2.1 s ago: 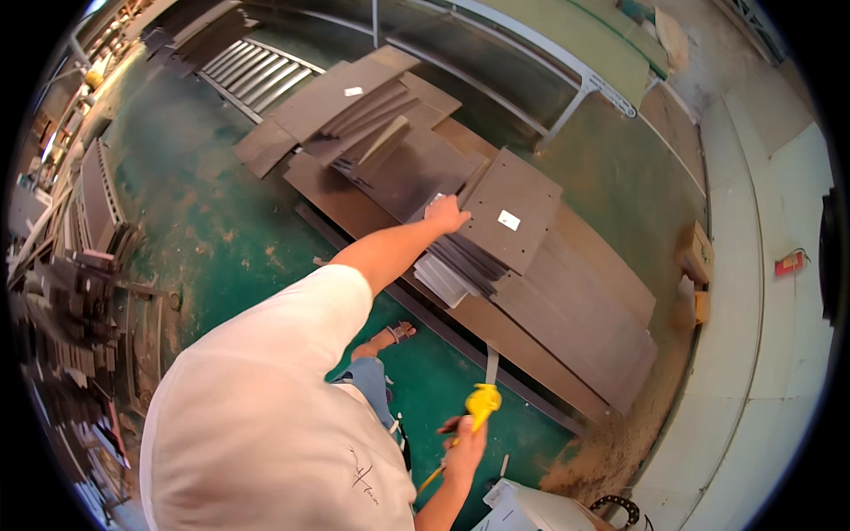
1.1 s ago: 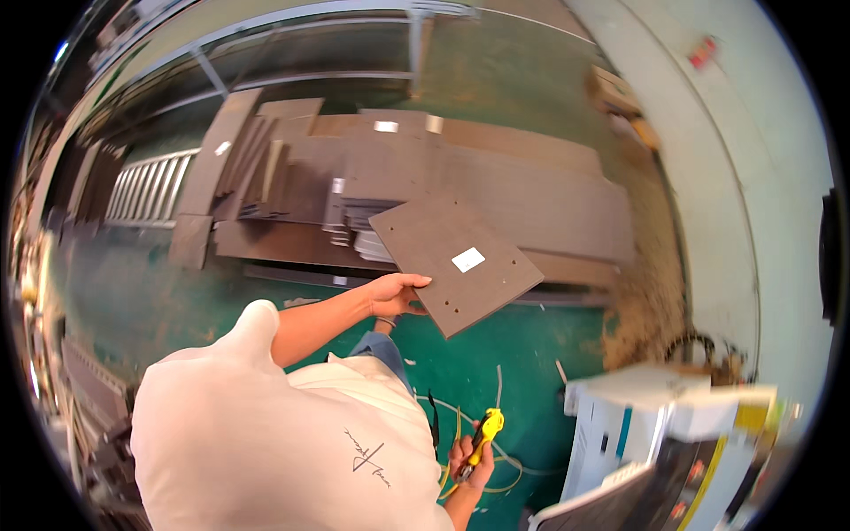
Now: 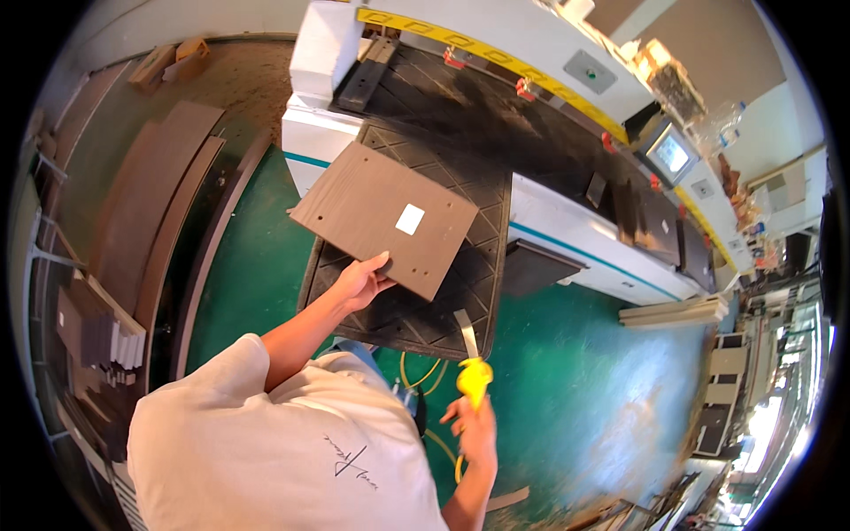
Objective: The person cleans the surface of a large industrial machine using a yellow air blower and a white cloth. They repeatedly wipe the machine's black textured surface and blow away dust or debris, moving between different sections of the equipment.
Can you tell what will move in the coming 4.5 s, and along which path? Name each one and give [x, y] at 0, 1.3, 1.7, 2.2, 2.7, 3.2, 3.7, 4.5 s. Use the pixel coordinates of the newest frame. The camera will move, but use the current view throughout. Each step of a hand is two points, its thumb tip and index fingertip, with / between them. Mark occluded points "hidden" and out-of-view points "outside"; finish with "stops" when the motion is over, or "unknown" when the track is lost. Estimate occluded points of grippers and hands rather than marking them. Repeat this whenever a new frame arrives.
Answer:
brown drilled panel with white label: [385, 219] [469, 161] [459, 169] [476, 179] [475, 180] [475, 182] [477, 177] [479, 176]
yellow air blow gun: [474, 381] [579, 264] [534, 231] [502, 192] [507, 153] [532, 151] [503, 172] [576, 187]
left hand: [387, 252]/[396, 247] [464, 183]/[457, 187] [410, 154]/[401, 145] [420, 166]/[417, 164] [441, 157]/[435, 154] [449, 146]/[438, 151] [430, 176]/[425, 162] [491, 203]/[481, 178]
right hand: [461, 397]/[456, 389] [593, 265]/[576, 258] [551, 230]/[534, 228] [518, 188]/[503, 197] [513, 157]/[500, 161] [536, 156]/[525, 161] [514, 176]/[500, 176] [579, 193]/[567, 196]

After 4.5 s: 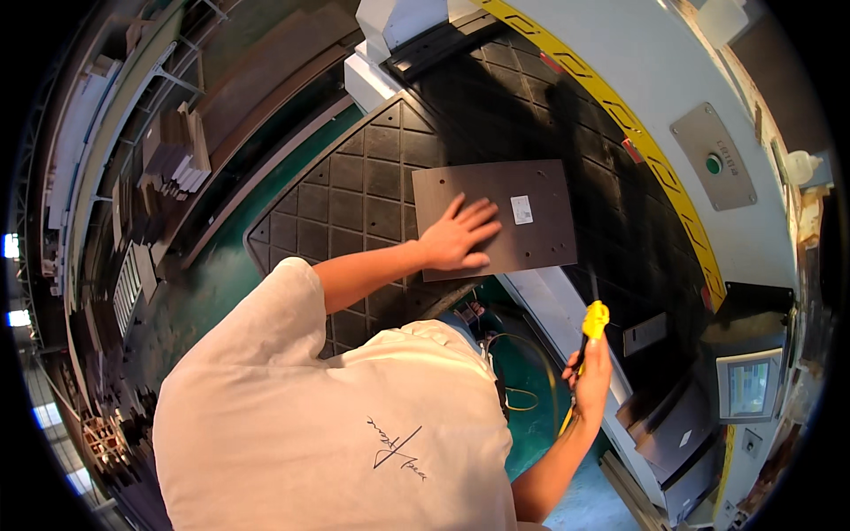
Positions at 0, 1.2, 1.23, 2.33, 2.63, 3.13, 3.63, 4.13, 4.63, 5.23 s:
brown drilled panel with white label: [494, 216] [492, 153] [489, 152] [511, 238] [512, 235] [515, 234] [511, 231] [506, 233] [504, 233] [498, 228]
yellow air blow gun: [595, 323] [576, 270] [541, 271] hidden hidden hidden [308, 330] stops
left hand: [485, 257]/[495, 221] [481, 135]/[485, 102] [480, 134]/[485, 102] [495, 298]/[535, 264] [502, 285]/[536, 264] [475, 243]/[481, 222] [451, 244]/[430, 215] [447, 249]/[428, 229] [449, 247]/[432, 231] [427, 189]/[418, 179]
right hand: [587, 335]/[581, 322] [551, 287]/[533, 288] [547, 289]/[530, 290] [733, 268]/[740, 257] [767, 194]/[787, 174] [799, 264]/[807, 255] [487, 199]/[480, 202] [548, 194]/[549, 194] [518, 192]/[522, 192] [464, 320]/[465, 316]

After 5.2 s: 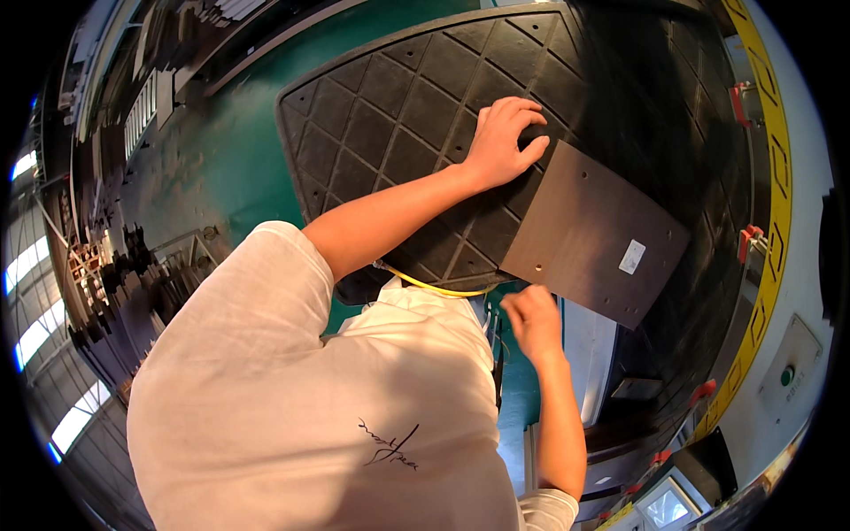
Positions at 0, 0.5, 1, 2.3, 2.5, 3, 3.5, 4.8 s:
yellow air blow gun: [324, 237] [324, 237] [324, 237] [324, 237] [324, 237] [423, 221] [547, 362] [559, 380]
left hand: [544, 142]/[540, 124] [577, 161]/[577, 134] [573, 158]/[569, 140] [460, 224]/[464, 222] [390, 281]/[399, 272] [483, 317]/[496, 317] [516, 428]/[522, 426] [521, 246]/[544, 181]
right hand: [507, 303]/[510, 301] [632, 310]/[632, 310] [686, 244]/[685, 244] [535, 185]/[534, 187] [578, 233]/[580, 234] unknown

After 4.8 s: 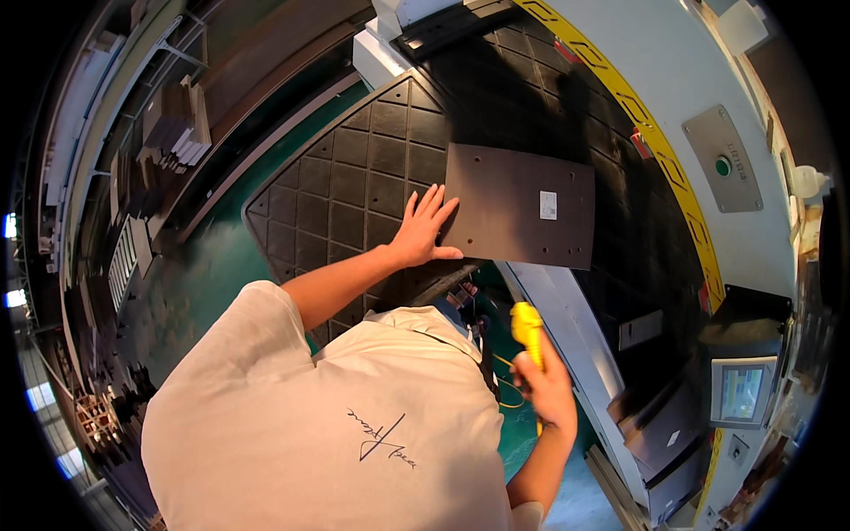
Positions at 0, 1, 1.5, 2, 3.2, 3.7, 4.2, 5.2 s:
brown drilled panel with white label: [519, 207] [566, 144] [588, 117] [588, 113] [593, 125] stops
yellow air blow gun: [527, 328] [563, 343] [564, 320] [697, 215] [536, 483] [525, 444] [528, 424] [534, 406]
left hand: [460, 256]/[454, 198] [551, 197]/[541, 147] [592, 157]/[572, 109] [590, 155]/[569, 106] [551, 225]/[557, 195] [558, 243]/[553, 244] [607, 303]/[606, 295] [625, 325]/[633, 307]
right hand: [521, 353]/[529, 326] [539, 366]/[543, 347] [531, 366]/[545, 332] [631, 283]/[672, 268] [510, 482]/[515, 477] [502, 448]/[510, 432] [501, 429]/[512, 413] [507, 419]/[521, 399]

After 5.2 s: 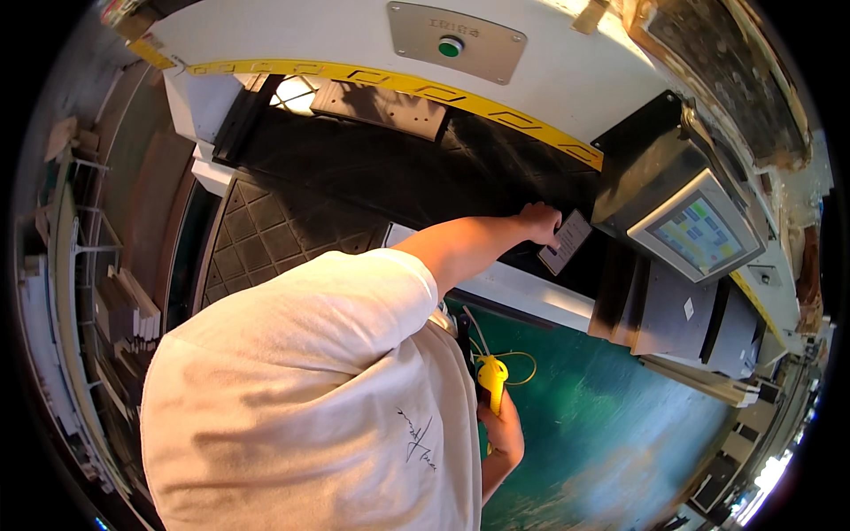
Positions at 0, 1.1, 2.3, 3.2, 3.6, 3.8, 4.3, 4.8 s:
yellow air blow gun: [493, 380] [491, 377] [485, 381] [501, 409] [508, 402] [495, 403] [520, 406] [530, 403]
right hand: [478, 404]/[482, 379] [475, 401]/[480, 381] [472, 407]/[477, 381] [482, 430]/[485, 419] [483, 422]/[489, 403] [475, 422]/[479, 404] [496, 421]/[501, 410] [504, 417]/[514, 394]

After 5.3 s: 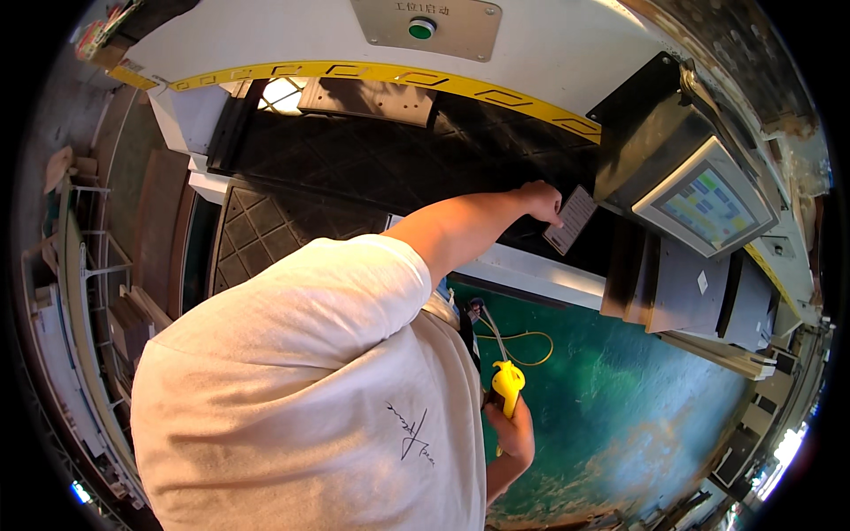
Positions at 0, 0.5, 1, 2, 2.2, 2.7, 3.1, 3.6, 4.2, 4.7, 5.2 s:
brown drilled panel with white label: [367, 102] [367, 102] [369, 100] [393, 175] [394, 175] [396, 175] [395, 176] [393, 177] [393, 176] [365, 154] [356, 109]
yellow air blow gun: [507, 385] [534, 376] [490, 328] [429, 238] [471, 186] [486, 177] [451, 188] [410, 218] [391, 232] [441, 247] [438, 262]
left hand: [558, 226]/[551, 213] [558, 210]/[549, 202] [364, 139]/[345, 105] [346, 197]/[327, 167] [347, 197]/[327, 167] [346, 203]/[325, 167] [337, 232]/[328, 174] [332, 237]/[325, 179] [332, 235]/[327, 180] [373, 238]/[345, 200] [380, 157]/[346, 131]
right hand: [488, 406]/[492, 388] [505, 392]/[510, 375] [483, 348]/[483, 332] [446, 236]/[438, 255] [470, 199]/[460, 218] [482, 187]/[472, 207] [453, 200]/[448, 221] [419, 228]/[422, 249] [401, 243]/[405, 262] [436, 276]/[427, 255] [434, 293]/[430, 268]

